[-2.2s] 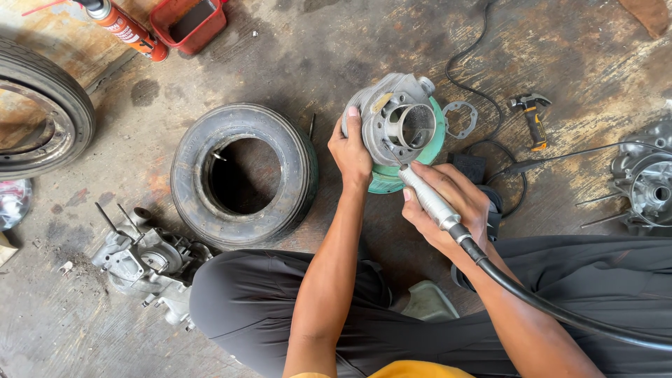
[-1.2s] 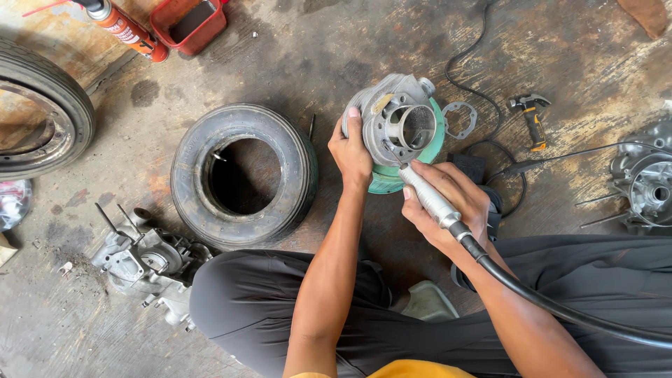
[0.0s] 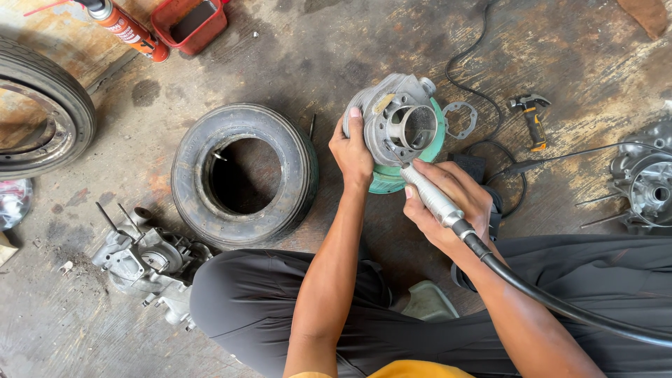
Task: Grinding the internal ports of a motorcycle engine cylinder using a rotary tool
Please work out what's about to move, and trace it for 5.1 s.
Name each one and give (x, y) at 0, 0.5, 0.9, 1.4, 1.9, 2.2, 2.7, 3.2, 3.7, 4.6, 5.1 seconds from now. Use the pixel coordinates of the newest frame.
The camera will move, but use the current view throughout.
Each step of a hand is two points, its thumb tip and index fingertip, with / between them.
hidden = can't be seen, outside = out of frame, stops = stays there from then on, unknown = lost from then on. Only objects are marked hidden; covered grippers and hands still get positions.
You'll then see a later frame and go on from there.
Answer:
silver flex-shaft rotary tool: (433, 195) (432, 196) (430, 195) (431, 194) (431, 193) (433, 192) (433, 192) (433, 192) (434, 190) (539, 232) (523, 239)
left hand: (360, 112)/(359, 107) (358, 112)/(359, 107) (359, 113)/(359, 108) (358, 113)/(359, 107) (359, 112)/(358, 107) (360, 113)/(359, 107) (360, 114)/(359, 108) (360, 114)/(359, 108) (360, 113)/(360, 108) (339, 117)/(361, 108) (344, 114)/(365, 109)
right hand: (406, 181)/(413, 166) (406, 182)/(412, 167) (406, 180)/(412, 165) (406, 180)/(411, 163) (409, 180)/(412, 164) (408, 179)/(414, 163) (411, 179)/(415, 165) (410, 177)/(414, 164) (411, 175)/(414, 162) (507, 218)/(517, 185) (488, 223)/(503, 197)

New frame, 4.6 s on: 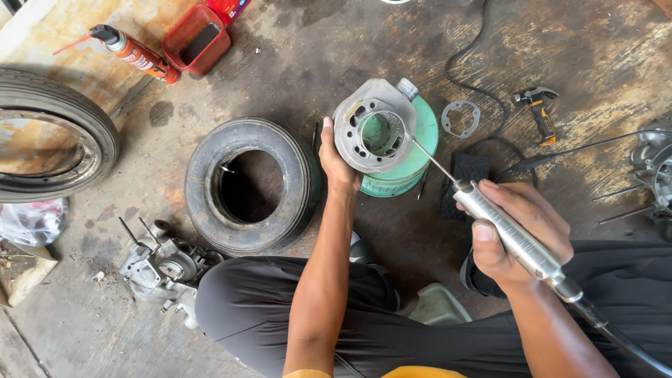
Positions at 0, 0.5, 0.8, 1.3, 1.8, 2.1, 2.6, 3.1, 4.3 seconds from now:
gray finned engine cylinder: (376, 126) (380, 126) (383, 128) (390, 131) stops
silver flex-shaft rotary tool: (508, 233) (497, 239) (477, 240) (456, 233) (450, 237) (445, 237) (436, 232) (434, 229) (434, 226)
left hand: (324, 126)/(347, 115) (328, 122)/(350, 115) (338, 121)/(350, 113) (349, 118)/(359, 110) stops
right hand: (475, 220)/(487, 186) (462, 225)/(475, 198) (446, 233)/(451, 204) (432, 225)/(428, 201) (426, 227)/(426, 201) (421, 229)/(420, 204) (415, 224)/(414, 199) (413, 219)/(412, 195) (414, 216)/(411, 194)

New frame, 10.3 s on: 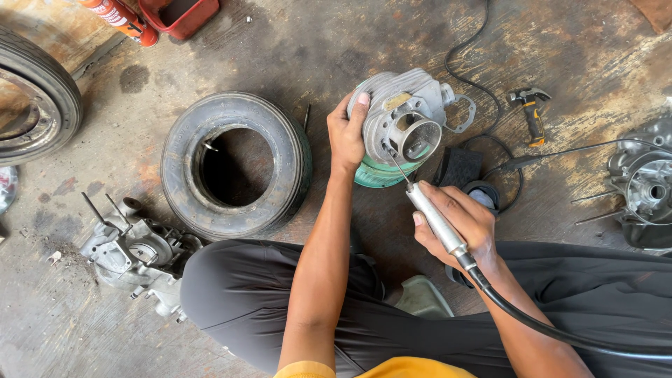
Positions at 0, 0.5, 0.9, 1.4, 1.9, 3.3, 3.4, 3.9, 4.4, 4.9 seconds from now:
silver flex-shaft rotary tool: (436, 217) (435, 219) (435, 219) (434, 219) (433, 219) (486, 250) (491, 249) (493, 242) (491, 235) (482, 228)
left hand: (366, 102)/(370, 91) (366, 102)/(370, 91) (366, 102)/(370, 91) (366, 100)/(370, 90) (366, 101)/(370, 90) (363, 95)/(374, 95) (364, 94)/(376, 97) (369, 90)/(380, 101) (362, 87)/(375, 95) (365, 87)/(376, 94)
right hand: (417, 210)/(419, 187) (417, 210)/(419, 187) (417, 210)/(418, 187) (416, 211)/(418, 188) (416, 210)/(418, 186) (463, 236)/(472, 198) (463, 236)/(481, 193) (470, 229)/(475, 193) (465, 220)/(479, 189) (457, 217)/(467, 188)

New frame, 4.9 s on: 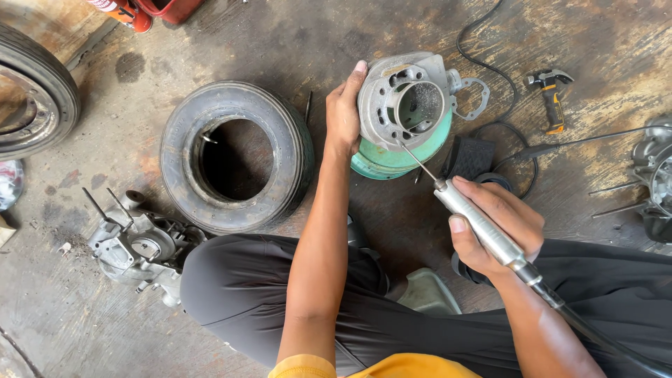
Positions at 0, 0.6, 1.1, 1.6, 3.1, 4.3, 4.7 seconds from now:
silver flex-shaft rotary tool: (478, 224) (455, 208) (446, 203) (444, 204) (443, 204) stops
left hand: (357, 71)/(371, 77) (373, 73)/(381, 75) stops
right hand: (452, 212)/(463, 180) (431, 195)/(435, 168) (423, 192)/(426, 168) (421, 193)/(425, 168) stops

